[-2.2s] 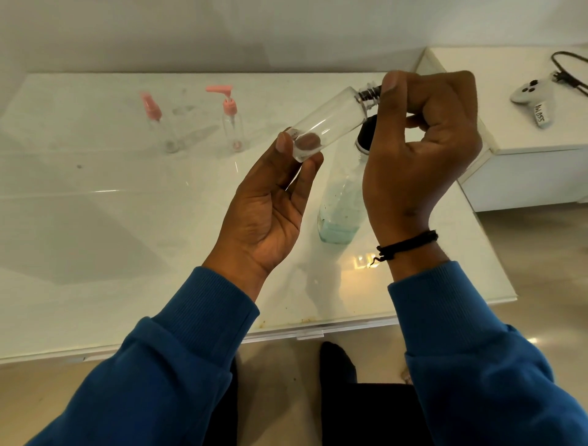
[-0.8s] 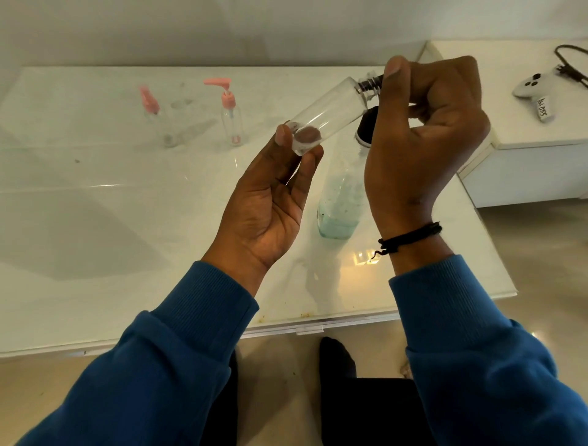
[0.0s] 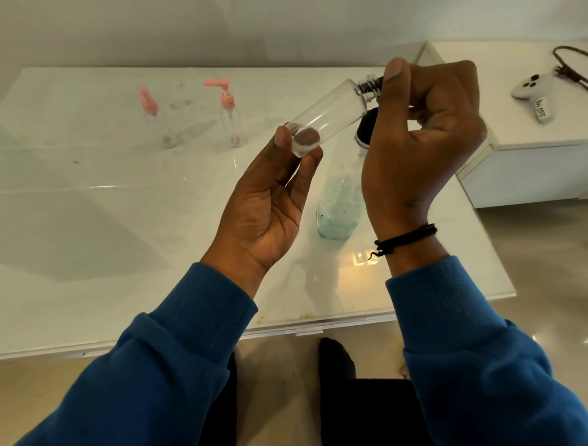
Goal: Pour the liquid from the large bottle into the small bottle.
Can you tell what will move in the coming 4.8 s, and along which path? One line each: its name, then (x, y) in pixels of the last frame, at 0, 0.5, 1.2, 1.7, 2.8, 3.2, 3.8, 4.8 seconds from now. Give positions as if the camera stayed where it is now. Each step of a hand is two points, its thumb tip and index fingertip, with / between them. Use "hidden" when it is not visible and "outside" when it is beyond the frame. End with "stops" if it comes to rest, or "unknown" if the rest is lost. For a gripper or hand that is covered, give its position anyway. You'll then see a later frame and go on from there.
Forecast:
right hand: (409, 68)/(392, 101) (406, 77)/(390, 102) (407, 75)/(388, 103) (409, 72)/(390, 100) (403, 84)/(386, 102) (402, 87)/(385, 105) (408, 72)/(390, 103) (403, 86)/(387, 103)

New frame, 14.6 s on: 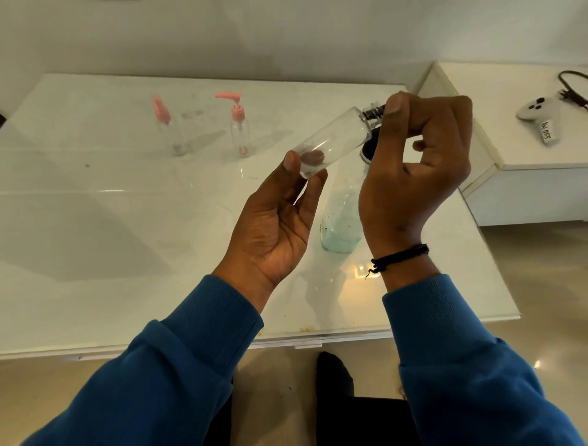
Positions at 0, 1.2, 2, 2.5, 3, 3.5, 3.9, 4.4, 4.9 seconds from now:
right hand: (408, 103)/(389, 128) (415, 96)/(397, 125) (419, 92)/(400, 125) (414, 102)/(393, 129) (413, 98)/(394, 127) (413, 104)/(393, 131) (409, 104)/(389, 132) (416, 93)/(396, 124) (414, 99)/(394, 131)

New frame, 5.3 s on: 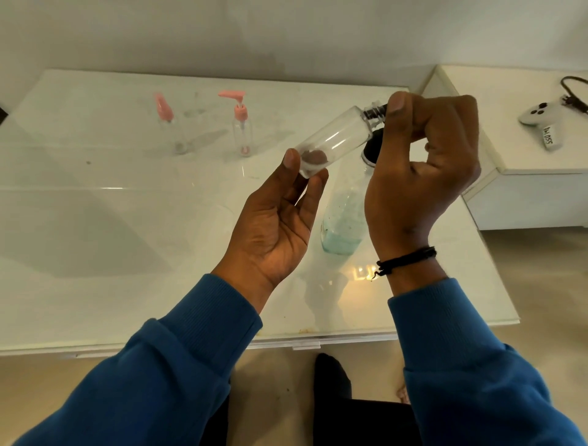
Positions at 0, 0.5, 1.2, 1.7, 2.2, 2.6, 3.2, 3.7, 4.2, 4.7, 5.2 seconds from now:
right hand: (412, 99)/(395, 132) (419, 93)/(400, 128) (412, 97)/(393, 129) (422, 95)/(400, 135) (414, 103)/(393, 133) (416, 105)/(394, 133) (413, 103)/(395, 131) (415, 100)/(397, 129) (418, 99)/(399, 132) (414, 101)/(395, 130) (424, 95)/(402, 126)

